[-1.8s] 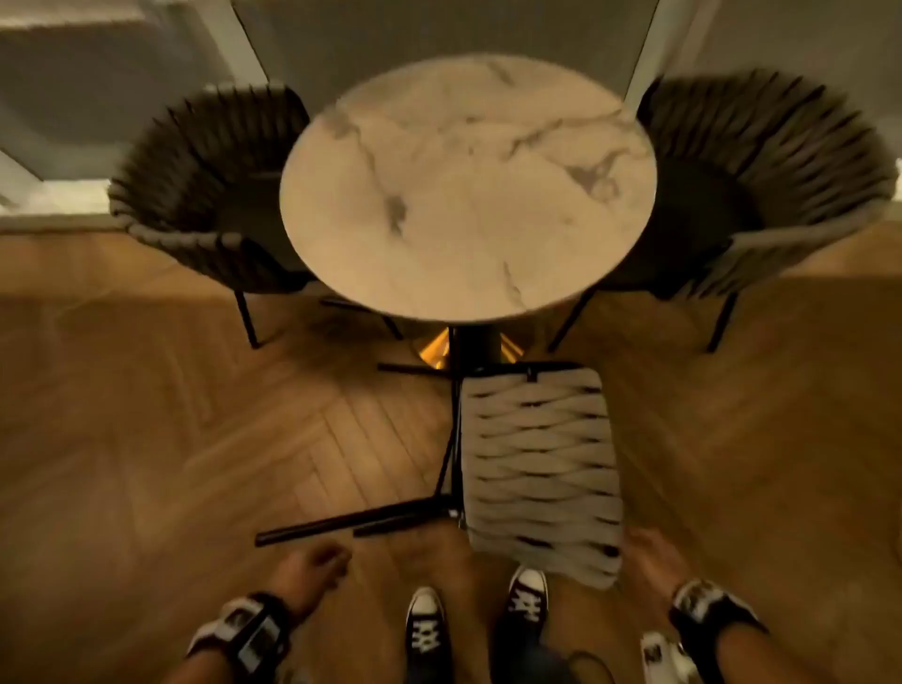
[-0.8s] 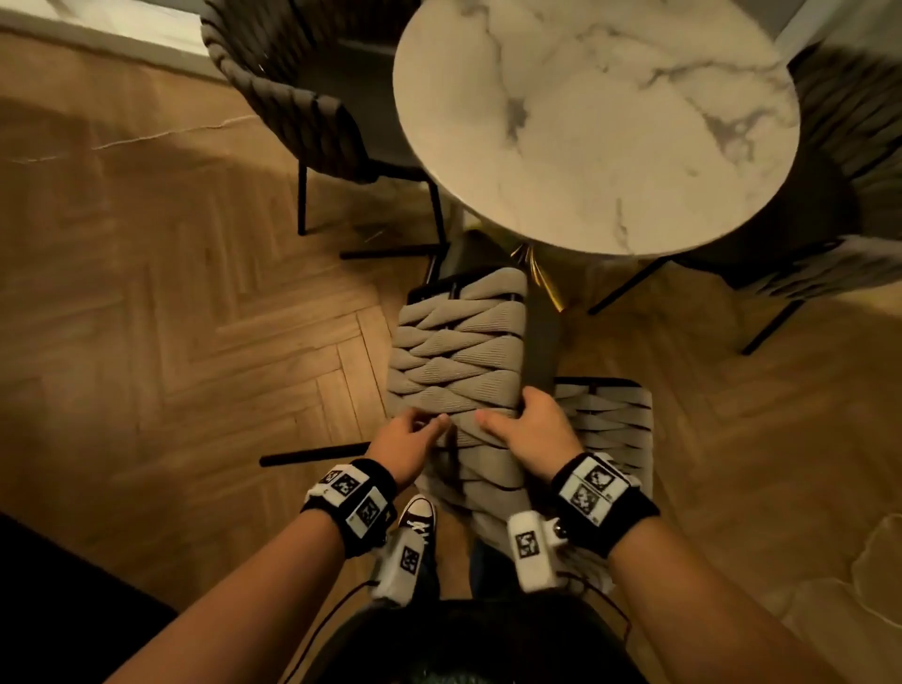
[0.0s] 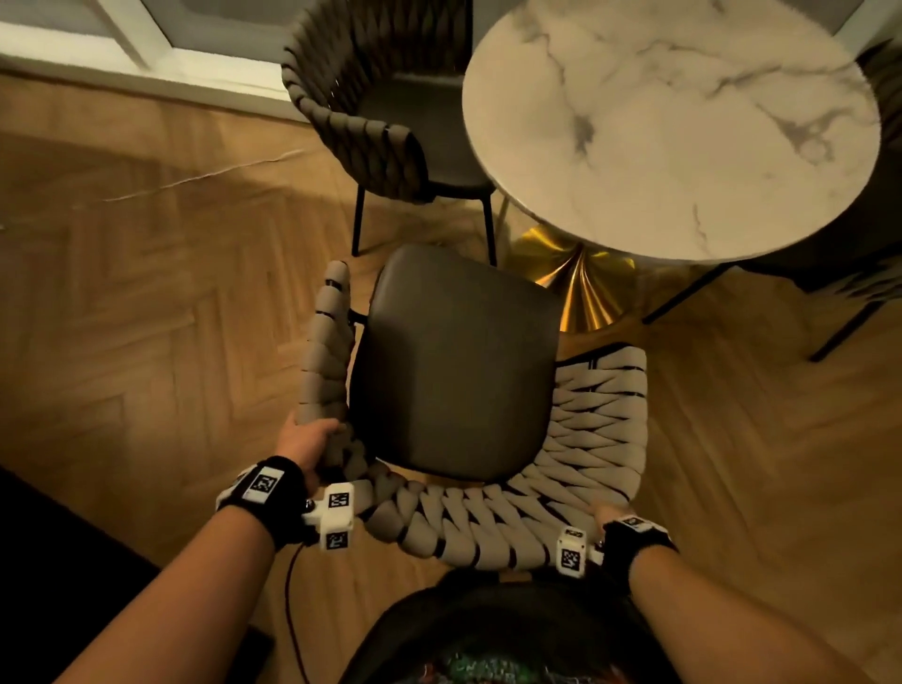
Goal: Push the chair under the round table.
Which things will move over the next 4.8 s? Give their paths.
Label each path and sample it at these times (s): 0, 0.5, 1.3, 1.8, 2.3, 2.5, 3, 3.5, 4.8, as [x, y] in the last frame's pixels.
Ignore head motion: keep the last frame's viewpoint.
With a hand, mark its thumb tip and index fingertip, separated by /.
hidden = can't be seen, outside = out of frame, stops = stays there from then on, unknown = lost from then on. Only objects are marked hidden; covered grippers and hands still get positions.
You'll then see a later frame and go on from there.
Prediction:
gray woven armchair: [462, 398] [513, 399] [555, 406] [570, 388] [574, 364] [588, 354] [612, 347] [605, 349] [603, 356]
left hand: [346, 428]/[334, 412] [397, 459]/[395, 454] [430, 449]/[429, 446] [412, 402]/[444, 430] [427, 377]/[469, 397] [452, 367]/[487, 388] [496, 375]/[501, 385] [478, 379]/[469, 382] unknown
right hand: [585, 512]/[593, 525] [669, 478]/[684, 482] [698, 522]/[709, 531] [727, 507]/[682, 511] [718, 480]/[662, 480] [731, 462]/[675, 460] [763, 442]/[700, 443] [736, 438]/[687, 458] [684, 444]/[679, 448]

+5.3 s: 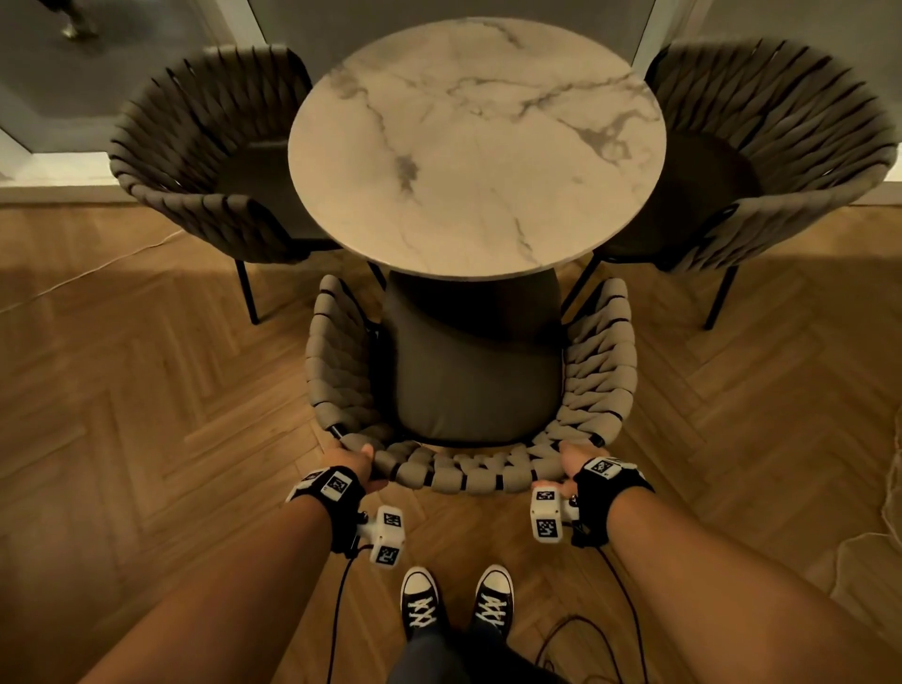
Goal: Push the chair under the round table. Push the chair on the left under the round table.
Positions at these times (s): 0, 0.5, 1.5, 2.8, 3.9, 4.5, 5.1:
gray woven armchair: [237, 175] [237, 175] [237, 175] [229, 133] [229, 154] [233, 144] [236, 141]

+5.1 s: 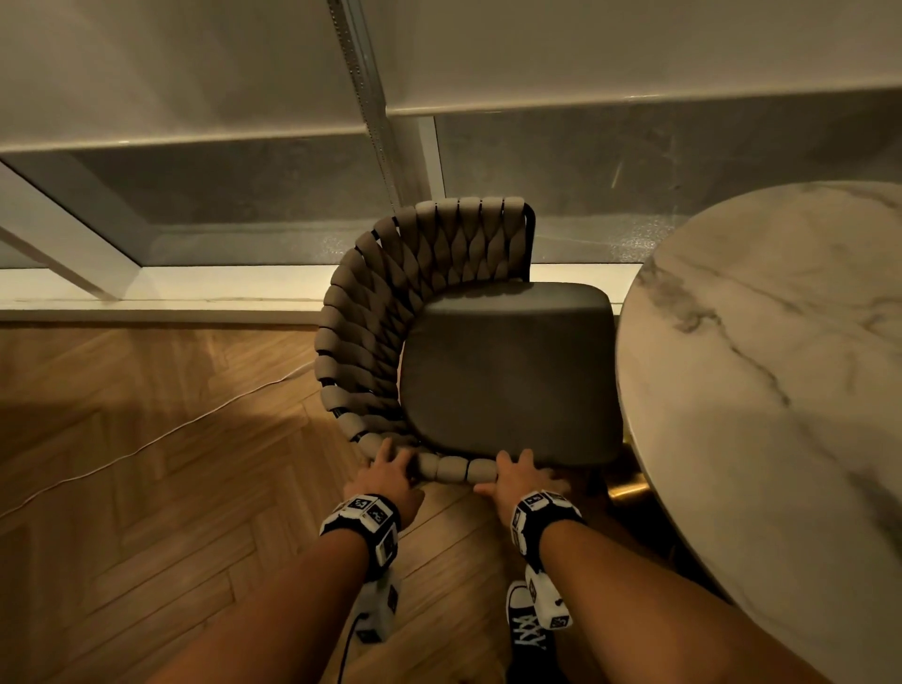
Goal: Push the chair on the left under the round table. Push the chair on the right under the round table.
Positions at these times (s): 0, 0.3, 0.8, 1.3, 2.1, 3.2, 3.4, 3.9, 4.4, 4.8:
gray woven armchair: [472, 358] [473, 362] [472, 368] [474, 382] stops
left hand: [422, 492]/[415, 452] [424, 503]/[414, 458] [406, 526]/[401, 484] unknown
right hand: [477, 487]/[500, 465] [481, 494]/[502, 473] [509, 510]/[507, 478] unknown

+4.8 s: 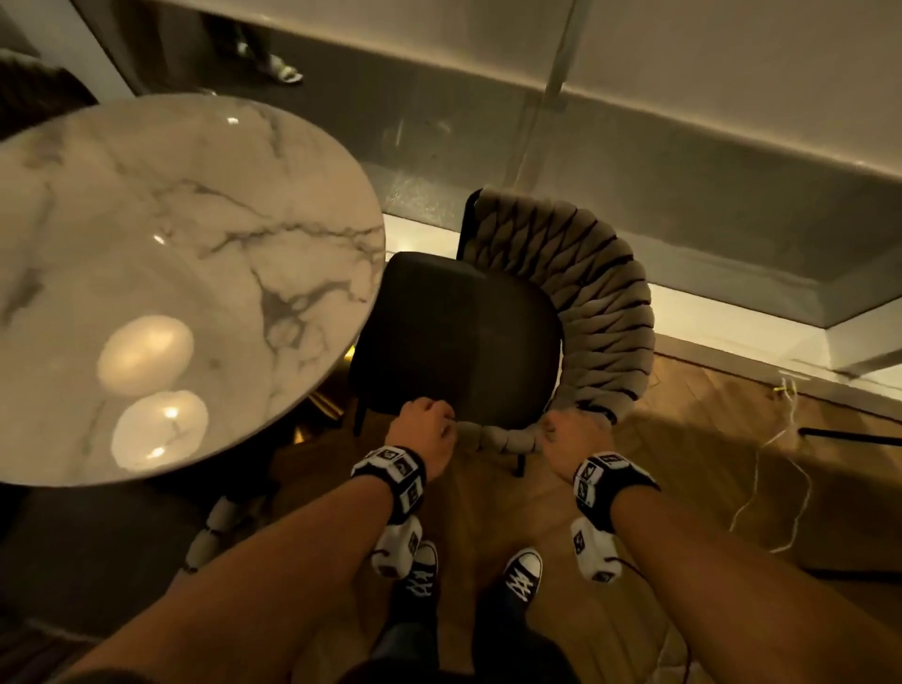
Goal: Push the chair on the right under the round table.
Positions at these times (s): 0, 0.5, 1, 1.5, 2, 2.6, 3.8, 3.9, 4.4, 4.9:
gray woven armchair: [493, 331] [504, 326] [500, 320] [509, 339] [512, 344] [525, 346] [515, 350] stops
left hand: [453, 426]/[450, 418] [459, 435]/[466, 416] [461, 428]/[467, 407] [466, 449]/[471, 427] [464, 451]/[463, 431] [460, 462]/[470, 435] [471, 454]/[457, 433] [463, 450]/[452, 432] [455, 446]/[450, 426] [452, 436]/[441, 421]
right hand: [540, 431]/[544, 428] [519, 447]/[530, 436] [525, 434]/[531, 420] [524, 448]/[540, 446] [595, 421]/[601, 429] [611, 431]/[641, 443] [595, 433]/[612, 436] [589, 440]/[599, 442] [579, 444]/[613, 434] [603, 439]/[657, 448]

